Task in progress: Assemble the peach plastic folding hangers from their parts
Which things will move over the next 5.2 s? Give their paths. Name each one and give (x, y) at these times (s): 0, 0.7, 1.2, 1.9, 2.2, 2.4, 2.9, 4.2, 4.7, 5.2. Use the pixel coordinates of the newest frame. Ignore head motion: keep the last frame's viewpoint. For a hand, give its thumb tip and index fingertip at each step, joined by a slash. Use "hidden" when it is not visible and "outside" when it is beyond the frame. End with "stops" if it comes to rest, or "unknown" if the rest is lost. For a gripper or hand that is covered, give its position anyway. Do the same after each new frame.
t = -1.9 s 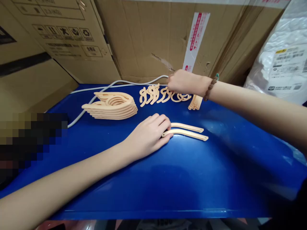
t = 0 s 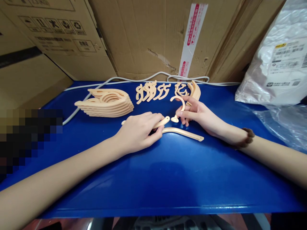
left hand: (162, 127)/(160, 128) (165, 127)/(169, 123) (164, 126)/(167, 123) (166, 128)/(168, 121) (166, 128)/(168, 120) (165, 128)/(168, 120) (168, 128)/(168, 126) stops

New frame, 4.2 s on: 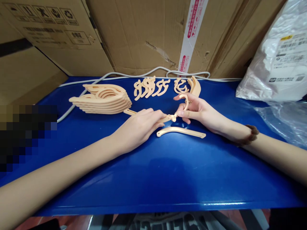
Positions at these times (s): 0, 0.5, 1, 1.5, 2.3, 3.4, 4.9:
peach plastic hanger arm: (148, 118) (147, 117) (146, 116) (145, 115) (145, 116) (145, 116) (150, 132)
peach plastic hanger arm: (181, 130) (181, 130) (181, 130) (181, 130) (181, 130) (181, 130) (189, 123)
peach plastic hanger hook: (186, 104) (186, 104) (186, 105) (186, 104) (187, 104) (186, 105) (169, 103)
left hand: (164, 123)/(164, 122) (164, 123)/(165, 122) (163, 123)/(165, 121) (164, 122)/(164, 119) (165, 123)/(164, 119) (161, 124)/(166, 117) (170, 115)/(172, 121)
right hand: (177, 114)/(174, 100) (177, 114)/(175, 100) (176, 115)/(174, 101) (176, 112)/(175, 100) (175, 113)/(176, 101) (175, 113)/(174, 101) (181, 127)/(179, 124)

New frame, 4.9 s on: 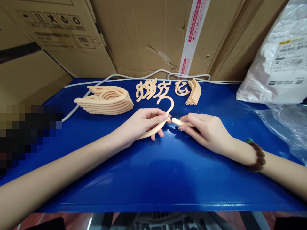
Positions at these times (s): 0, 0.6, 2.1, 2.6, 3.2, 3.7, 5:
peach plastic hanger arm: (151, 132) (152, 136) (153, 138) (153, 139) (152, 139) (153, 139) (153, 136)
peach plastic hanger hook: (170, 105) (175, 109) (178, 110) (181, 113) (180, 113) (180, 115) (178, 110)
left hand: (171, 116)/(172, 122) (174, 122)/(176, 125) (173, 127)/(175, 128) (173, 130)/(175, 132) (173, 128)/(175, 130) (173, 129)/(174, 132) (175, 127)/(172, 129)
right hand: (181, 128)/(180, 125) (179, 129)/(178, 125) (181, 136)/(178, 132) (182, 136)/(180, 134) (182, 135)/(179, 132) (180, 137)/(177, 134) (182, 135)/(176, 129)

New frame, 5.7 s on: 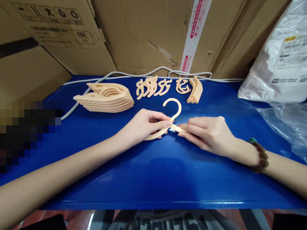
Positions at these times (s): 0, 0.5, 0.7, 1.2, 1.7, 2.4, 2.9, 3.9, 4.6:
peach plastic hanger arm: (153, 135) (155, 138) (155, 138) (146, 131) (144, 127) (145, 129) (152, 130) (182, 129) (182, 130)
peach plastic hanger arm: (197, 129) (197, 130) (197, 130) (197, 125) (185, 109) (185, 111) (181, 112) (187, 111) (186, 113)
peach plastic hanger hook: (178, 108) (180, 112) (180, 111) (187, 112) (179, 107) (179, 107) (176, 112) (184, 120) (183, 118)
left hand: (174, 123)/(174, 125) (174, 126)/(174, 129) (175, 125)/(174, 130) (173, 132)/(170, 128) (173, 128)/(165, 125) (173, 131)/(165, 129) (179, 140)/(171, 132) (171, 131)/(174, 127) (152, 86)/(149, 89)
right hand: (182, 134)/(180, 131) (182, 136)/(179, 131) (182, 136)/(180, 131) (184, 135)/(187, 128) (188, 128)/(188, 122) (185, 130)/(180, 118) (184, 130)/(179, 124) (198, 116)/(195, 118) (180, 134)/(182, 126)

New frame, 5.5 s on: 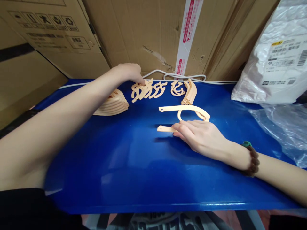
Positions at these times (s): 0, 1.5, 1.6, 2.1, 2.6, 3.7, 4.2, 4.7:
peach plastic hanger arm: (180, 130) (184, 128) (184, 128) (183, 130) (183, 130) (183, 131) (185, 137) (185, 137)
peach plastic hanger arm: (185, 107) (190, 103) (189, 103) (188, 103) (187, 104) (185, 106) (188, 111) (187, 111)
small peach plastic hanger clip: (143, 84) (159, 125) (158, 125) (158, 128) (159, 130) hidden hidden (164, 142)
left hand: (146, 83)/(137, 82) (160, 126)/(158, 128) (159, 127)/(157, 130) (165, 133)/(152, 131) (163, 131)/(152, 130) (166, 137)/(156, 139) (166, 141)/(159, 144) (166, 143)/(157, 143)
right hand: (176, 134)/(175, 130) (175, 131)/(175, 126) (175, 131)/(175, 125) (175, 133)/(173, 126) (174, 133)/(174, 128) (172, 136)/(171, 132) (168, 142)/(175, 142) (168, 143)/(175, 144)

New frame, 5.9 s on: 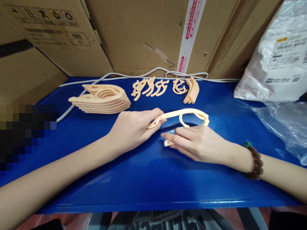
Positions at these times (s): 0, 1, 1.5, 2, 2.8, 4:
peach plastic hanger arm: (187, 140) (189, 129) (189, 131) stops
peach plastic hanger arm: (182, 112) (192, 102) (191, 104) (188, 109) (189, 107) (190, 105)
peach plastic hanger hook: (182, 119) (187, 111) (186, 112) (184, 116) (184, 114) (185, 114)
small peach plastic hanger clip: (152, 125) (163, 127) (163, 130) (166, 130) (161, 133) (161, 132)
left hand: (164, 119)/(160, 121) (166, 129)/(160, 135) (167, 134)/(158, 134) stops
right hand: (174, 146)/(164, 136) (178, 133)/(173, 125) (178, 134)/(178, 129) (176, 134)/(176, 132) (175, 134)/(178, 131) (179, 133)/(173, 125)

